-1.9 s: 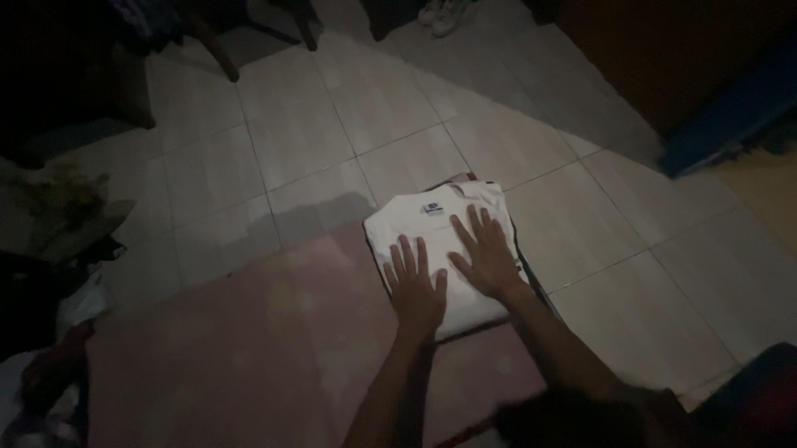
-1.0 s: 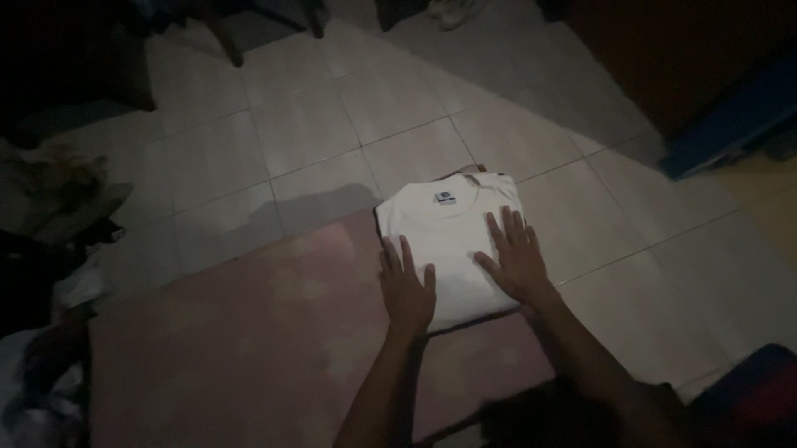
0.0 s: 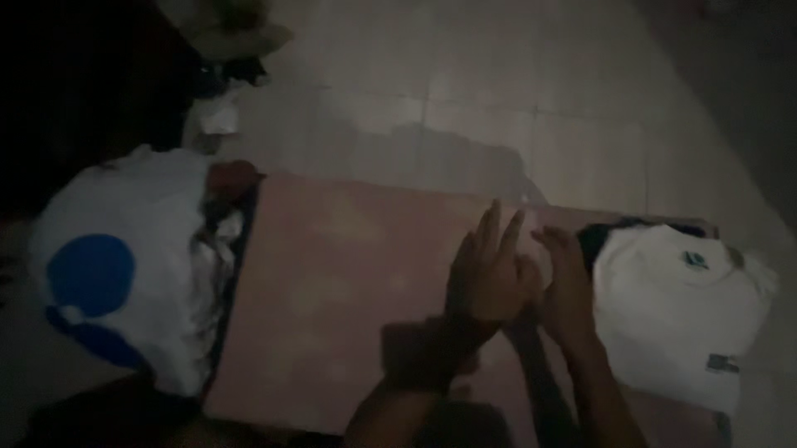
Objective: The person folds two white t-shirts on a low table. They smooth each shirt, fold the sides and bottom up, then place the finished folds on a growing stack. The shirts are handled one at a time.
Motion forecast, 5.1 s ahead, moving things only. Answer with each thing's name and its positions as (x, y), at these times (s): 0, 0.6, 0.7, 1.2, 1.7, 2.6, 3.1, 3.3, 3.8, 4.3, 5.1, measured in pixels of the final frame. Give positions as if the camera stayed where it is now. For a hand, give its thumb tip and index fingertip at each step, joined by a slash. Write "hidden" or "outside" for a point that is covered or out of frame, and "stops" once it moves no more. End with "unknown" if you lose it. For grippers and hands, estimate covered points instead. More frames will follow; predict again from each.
white t-shirt with blue circle print: (122, 268) (122, 268) (122, 268) (122, 268) (122, 268) (96, 258) (112, 253) (113, 254) (122, 254) (101, 257) (132, 239)
left hand: (523, 260)/(514, 216) (349, 382)/(337, 355) (323, 396)/(311, 370) (186, 382)/(177, 376) (135, 300)/(129, 296) (130, 294)/(118, 284) (148, 293)/(152, 287) (133, 292)/(138, 290) (136, 295)/(137, 293) (121, 295)/(129, 291) (183, 297)/(196, 298)
right hand: (528, 266)/(538, 236) (369, 389)/(369, 359) (346, 399)/(346, 368) (215, 377)/(215, 352) (159, 306)/(166, 295) (144, 277)/(157, 275) (164, 273)/(175, 270) (180, 270)/(195, 262) (203, 243)/(217, 237) (168, 225)/(175, 226) (164, 288)/(167, 291)

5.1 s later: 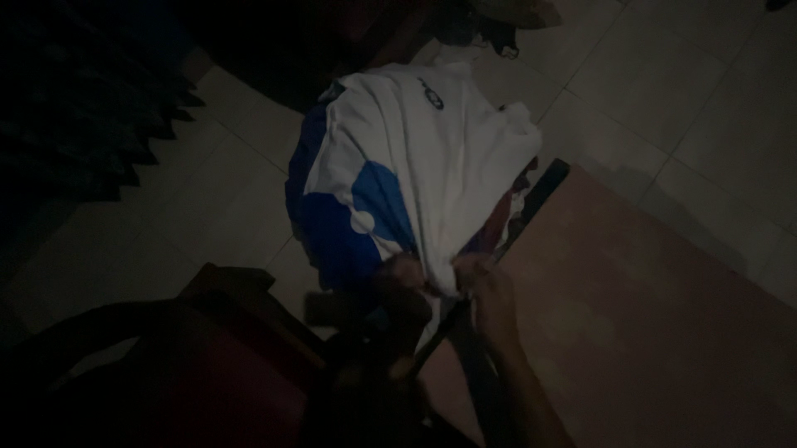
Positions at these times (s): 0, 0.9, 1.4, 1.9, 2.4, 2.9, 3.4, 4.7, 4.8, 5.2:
white t-shirt with blue circle print: (417, 180) (421, 189) (427, 204) (460, 247) (633, 419) outside outside (612, 404) (605, 399) outside
left hand: (423, 263)/(423, 265) (426, 262)/(425, 264) (434, 263)/(432, 265) (492, 317)/(490, 315) outside outside outside outside outside/(650, 446) outside
right hand: (463, 265)/(451, 265) (473, 259)/(471, 253) (531, 242)/(537, 227) (618, 361)/(592, 338) outside outside outside outside outside outside

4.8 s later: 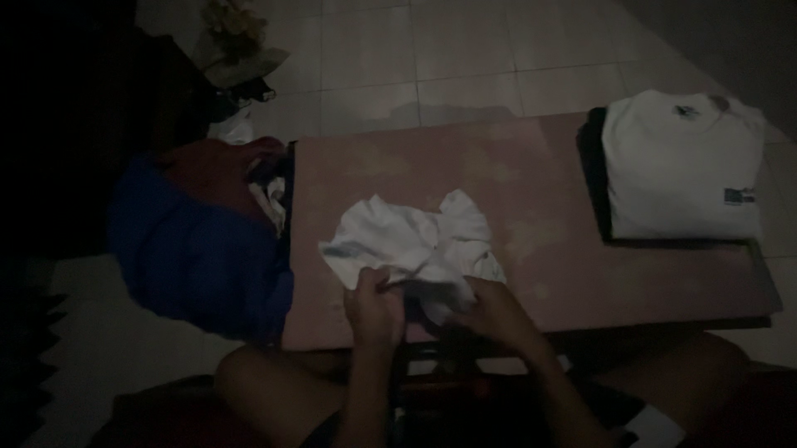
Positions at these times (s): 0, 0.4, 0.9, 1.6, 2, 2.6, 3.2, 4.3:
white t-shirt with blue circle print: (413, 251) (442, 262) (422, 255) (492, 238) (399, 238) (436, 235) (443, 89) (413, 200)
left hand: (379, 265)/(379, 253) (436, 309)/(416, 263) (371, 252)/(367, 244) (353, 250)/(374, 230) (280, 252)/(301, 216) (362, 215)/(354, 202) (276, 102)/(276, 78) (308, 309)/(311, 299)
right hand: (451, 317)/(450, 289) (481, 283)/(486, 277) (455, 310)/(451, 293) (534, 224)/(537, 209) (561, 212)/(558, 180) (518, 191)/(511, 172) (631, 40)/(648, 19) (567, 264)/(568, 256)

